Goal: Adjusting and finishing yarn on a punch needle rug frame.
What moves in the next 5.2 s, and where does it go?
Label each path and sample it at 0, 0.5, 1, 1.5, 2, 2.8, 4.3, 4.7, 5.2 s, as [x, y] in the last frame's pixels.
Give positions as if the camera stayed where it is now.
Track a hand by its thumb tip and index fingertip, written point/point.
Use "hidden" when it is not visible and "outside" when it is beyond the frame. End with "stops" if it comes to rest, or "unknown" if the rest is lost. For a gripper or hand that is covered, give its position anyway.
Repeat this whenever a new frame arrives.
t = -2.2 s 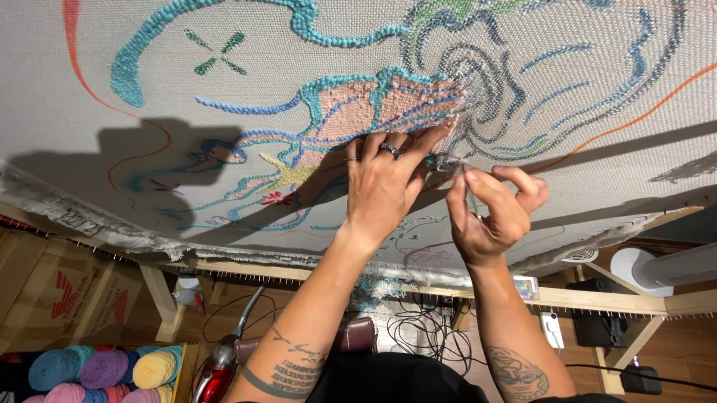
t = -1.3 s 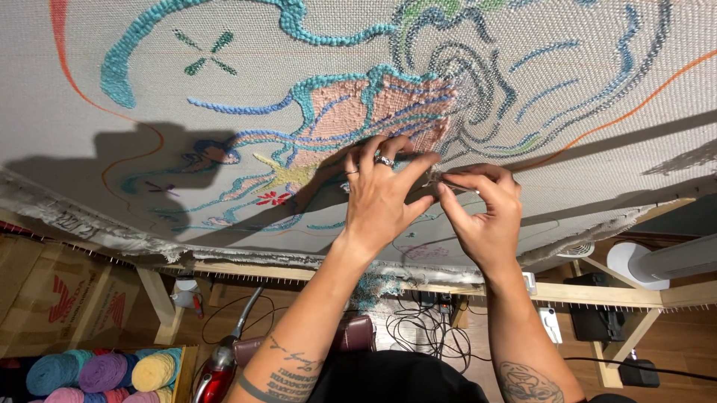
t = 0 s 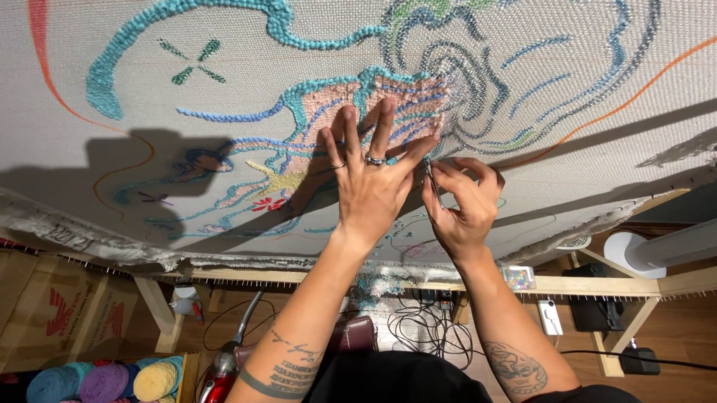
small metal tweezers: [435, 182] [436, 184] [443, 191] [442, 202] [434, 185] [464, 168] [456, 190] [434, 180] [458, 196]
right hand: [424, 174]/[427, 175] [426, 173]/[428, 174] [430, 179]/[433, 176] [422, 191]/[423, 188] [422, 173]/[426, 172] [454, 171]/[455, 164] [440, 171]/[442, 170] [422, 163]/[426, 167] [441, 177]/[444, 179]

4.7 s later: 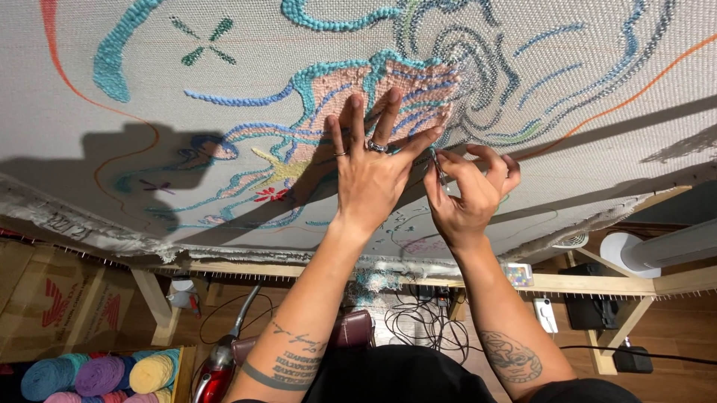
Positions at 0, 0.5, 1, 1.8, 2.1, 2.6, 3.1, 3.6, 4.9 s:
small metal tweezers: [440, 174] [464, 190] [439, 177] [447, 184] [450, 181] [449, 181] [439, 170] [472, 180] [443, 172]
right hand: [428, 156]/[432, 161] [447, 170]/[450, 173] [428, 159]/[430, 164] [435, 163]/[436, 166] [436, 160]/[441, 161] [437, 160]/[437, 160] [427, 155]/[431, 159] [452, 156]/[456, 158] [432, 154]/[433, 157]

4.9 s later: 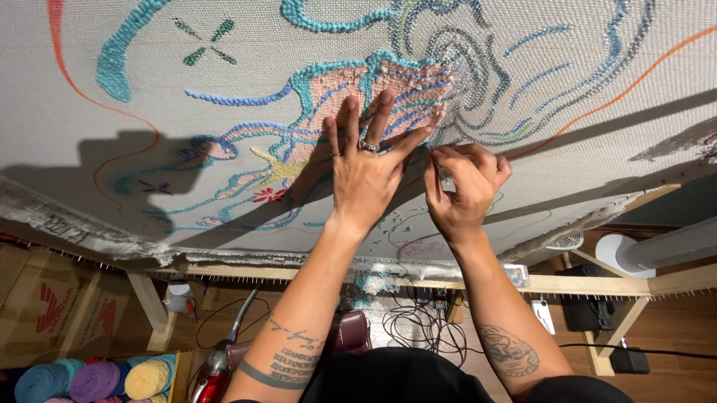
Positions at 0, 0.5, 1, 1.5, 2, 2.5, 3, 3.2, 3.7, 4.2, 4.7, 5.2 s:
small metal tweezers: [439, 169] [449, 179] [465, 183] [436, 170] [449, 181] [445, 181] [440, 167] [440, 170] [443, 178] [445, 191] [464, 185] [443, 171]
left hand: [404, 153]/[435, 129] [405, 156]/[434, 130] [405, 154]/[435, 130] [404, 156]/[434, 132] [404, 158]/[434, 131] [403, 156]/[434, 132] [408, 155]/[435, 133] [406, 154]/[434, 132] [403, 158]/[434, 133] [406, 157]/[434, 133] [421, 170]/[433, 134] [420, 169]/[434, 136]
right hand: [428, 152]/[429, 154] [434, 160]/[439, 158] [452, 161]/[452, 158] [427, 155]/[427, 158] [435, 164]/[440, 163] [430, 162]/[431, 165] [431, 155]/[434, 158] [433, 155]/[433, 160] [431, 160]/[432, 161] [429, 176]/[431, 176] [438, 167]/[446, 165] [431, 158]/[434, 160]

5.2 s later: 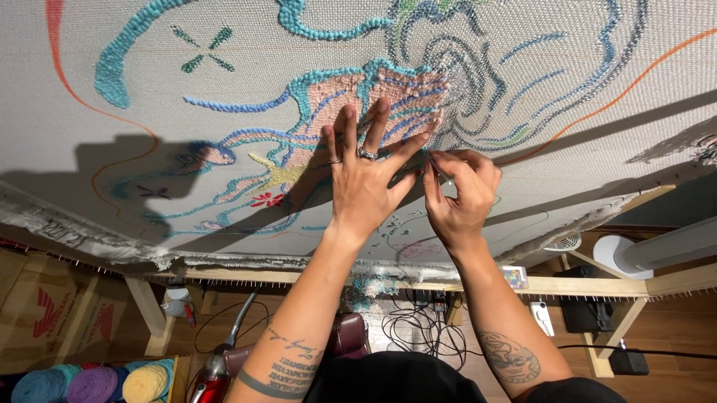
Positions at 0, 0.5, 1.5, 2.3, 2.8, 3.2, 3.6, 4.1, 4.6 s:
small metal tweezers: [438, 172] [475, 187] [439, 181] [437, 175] [433, 192] [430, 174] [435, 186] [433, 197] [430, 171]
left hand: [416, 171]/[429, 138] [421, 173]/[429, 137] [408, 170]/[422, 146] [404, 176]/[421, 137] [402, 172]/[420, 134] stops
right hand: [426, 160]/[429, 161] [456, 169]/[462, 167] [425, 165]/[425, 164] [424, 163]/[429, 161] [417, 174]/[418, 176] [421, 159]/[423, 163] [422, 173]/[425, 174] [417, 174]/[418, 175] [421, 160]/[423, 164]

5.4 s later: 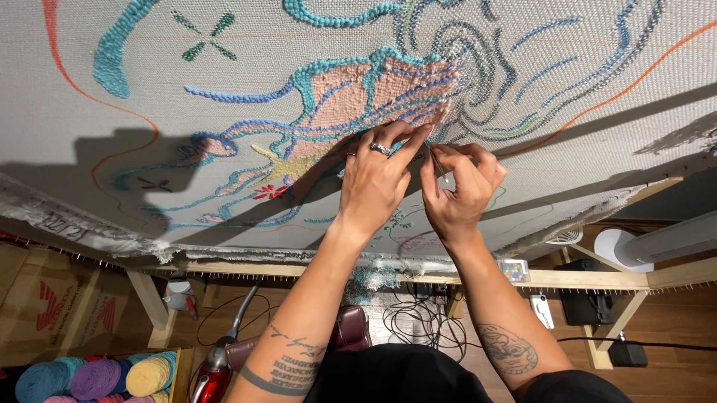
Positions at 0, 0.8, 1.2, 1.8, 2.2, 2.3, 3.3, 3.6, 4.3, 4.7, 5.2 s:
small metal tweezers: [439, 165] [441, 165] [447, 185] [435, 169] [463, 184] [446, 183] [434, 183] [426, 177] [455, 187] [459, 187] [446, 179]
left hand: [405, 164]/[430, 127] [402, 173]/[417, 141] [405, 184]/[417, 141] [405, 188]/[416, 143] [405, 188]/[416, 142] [405, 187]/[416, 142] [403, 191]/[411, 146] [400, 192]/[408, 147] [392, 196]/[400, 154] [416, 186]/[419, 179] [419, 169]/[428, 146]
right hand: [427, 151]/[431, 157] [430, 152]/[435, 159] [428, 166]/[431, 173] [426, 149]/[425, 162] [443, 161]/[445, 169] [432, 160]/[436, 167] [425, 160]/[424, 168] [416, 158]/[421, 160] [447, 169]/[448, 172] [437, 183]/[444, 180] [429, 162]/[437, 162]

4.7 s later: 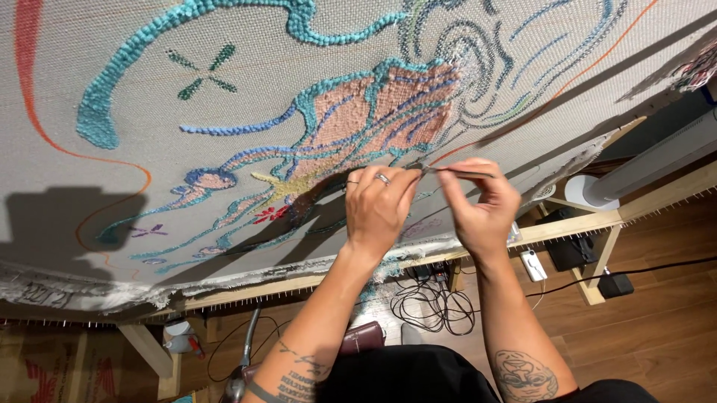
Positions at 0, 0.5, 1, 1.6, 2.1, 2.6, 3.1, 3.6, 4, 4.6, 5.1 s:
small metal tweezers: [465, 174] [451, 169] [443, 167] [443, 160] [453, 178] [443, 162] [467, 169] [474, 165] [458, 182] [441, 158] [451, 161]
left hand: [418, 181]/[419, 173] [422, 164]/[427, 140] [410, 165]/[423, 125] [410, 167]/[424, 124] [411, 168]/[423, 126] [411, 168]/[421, 125] [425, 148]/[426, 137] [429, 142]/[426, 133] [430, 182]/[423, 177] [409, 147]/[437, 119] [406, 157]/[432, 114]
right hand: [442, 174]/[449, 169] [430, 156]/[439, 154] [431, 153]/[433, 154] [428, 146]/[434, 149] [434, 161]/[436, 161] [431, 149]/[433, 150] [446, 156]/[454, 158] [451, 150]/[461, 150] [436, 164]/[446, 166] [432, 145]/[435, 150] [439, 148]/[443, 149]

